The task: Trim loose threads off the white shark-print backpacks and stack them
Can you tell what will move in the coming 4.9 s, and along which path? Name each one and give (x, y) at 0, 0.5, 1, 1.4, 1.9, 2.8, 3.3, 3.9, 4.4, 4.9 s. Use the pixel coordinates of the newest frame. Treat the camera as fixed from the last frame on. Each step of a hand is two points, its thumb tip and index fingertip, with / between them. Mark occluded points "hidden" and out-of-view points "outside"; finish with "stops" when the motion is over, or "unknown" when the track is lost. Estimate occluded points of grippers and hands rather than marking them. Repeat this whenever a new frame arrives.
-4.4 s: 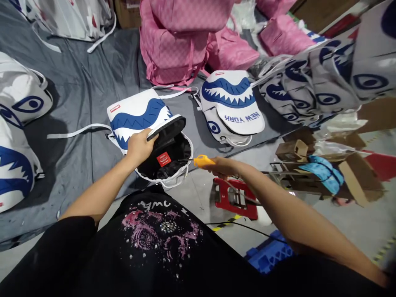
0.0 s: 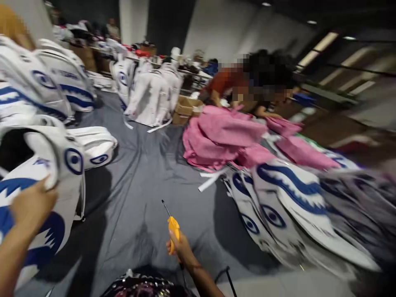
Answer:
orange hand tool with thin metal nozzle: (174, 229) (228, 250) (236, 241) (217, 216) (191, 229) (253, 249) (249, 256) outside outside (194, 278)
white shark-print backpack: (38, 194) (162, 182) (195, 237) (182, 241) (178, 232) (200, 244) (208, 247) (194, 240) (194, 244) (200, 249)
left hand: (60, 189)/(61, 182) (131, 199)/(132, 198) (165, 219)/(153, 201) (144, 232)/(140, 230) (143, 218)/(151, 228) (181, 245)/(179, 241) (202, 257)/(200, 236) (150, 222)/(155, 232) (160, 223)/(162, 230) (155, 224)/(164, 233)
right hand: (167, 228)/(167, 232) (230, 247)/(220, 248) (241, 244)/(229, 240) (217, 213)/(216, 221) (193, 226)/(197, 229) (255, 258)/(256, 268) (250, 266)/(250, 270) outside outside (193, 282)/(196, 284)

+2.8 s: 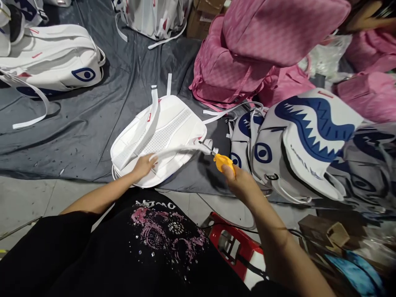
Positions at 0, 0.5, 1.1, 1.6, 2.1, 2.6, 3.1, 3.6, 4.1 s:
orange hand tool with thin metal nozzle: (223, 163) (216, 167) (166, 197) (171, 195) (168, 180) (172, 195) (168, 209) (144, 210) (148, 207)
white shark-print backpack: (158, 140) (165, 137) (165, 135) (166, 136) (160, 142) (165, 141) (168, 135) (162, 141) (161, 144)
left hand: (158, 157)/(159, 156) (175, 167)/(179, 154) (133, 138)/(137, 146) (143, 141)/(143, 145) (137, 140)/(143, 147) (137, 138)/(146, 146) (140, 133)/(151, 144) (141, 140)/(144, 148) (149, 181)/(163, 171)
right hand: (220, 168)/(219, 176) (212, 172)/(213, 177) (162, 201)/(165, 204) (165, 197)/(168, 200) (166, 182)/(169, 184) (168, 200)/(170, 200) (164, 215)/(163, 215) (143, 210)/(144, 212) (146, 210)/(145, 210)

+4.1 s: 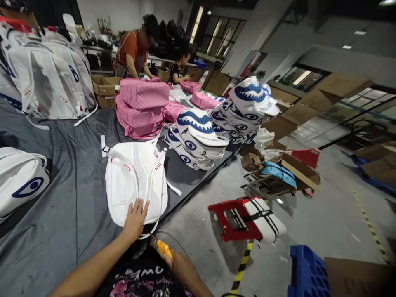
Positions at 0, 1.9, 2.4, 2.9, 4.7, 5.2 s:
orange hand tool with thin metal nozzle: (164, 249) hidden (172, 190) hidden hidden (169, 176)
white shark-print backpack: (136, 184) (150, 179) (131, 176) (132, 178) (150, 169) (140, 176)
left hand: (148, 222)/(152, 203) (171, 186)/(165, 190) (123, 177)/(121, 187) (120, 166)/(119, 178) (156, 196)/(154, 195) (166, 213)/(164, 216)

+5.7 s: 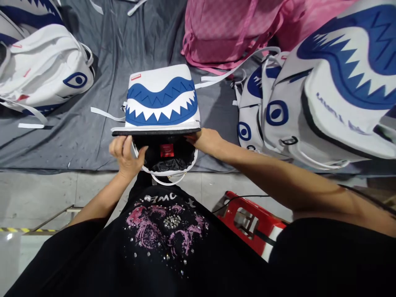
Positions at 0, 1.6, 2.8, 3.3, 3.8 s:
orange hand tool with thin metal nozzle: hidden (207, 136) hidden hidden (152, 118)
white shark-print backpack: (162, 116) (161, 135) hidden hidden hidden
white shark-print backpack: (46, 70) (46, 70) (46, 70) (22, 68) (36, 78)
left hand: (147, 147)/(132, 136) (145, 140)/(144, 133) (280, 70)/(281, 38) (66, 102)/(58, 87) (92, 104)/(95, 105)
right hand: (187, 140)/(189, 136) (204, 135)/(203, 137) unknown

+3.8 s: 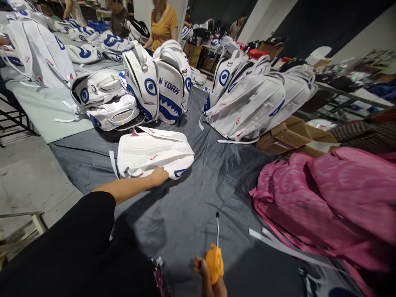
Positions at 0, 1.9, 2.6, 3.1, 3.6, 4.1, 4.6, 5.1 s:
orange hand tool with thin metal nozzle: (215, 262) outside (234, 231) (212, 241) (197, 237) (220, 259) outside outside
white shark-print backpack: (155, 154) (202, 261) (190, 262) (186, 252) (182, 244) (183, 258) (195, 273) (204, 285)
left hand: (162, 177)/(163, 178) (234, 213)/(240, 194) (155, 239)/(160, 218) unknown
right hand: (204, 261)/(200, 257) outside (230, 234)/(229, 239) (212, 235)/(214, 253) (195, 241)/(199, 254) (229, 254)/(231, 262) outside outside

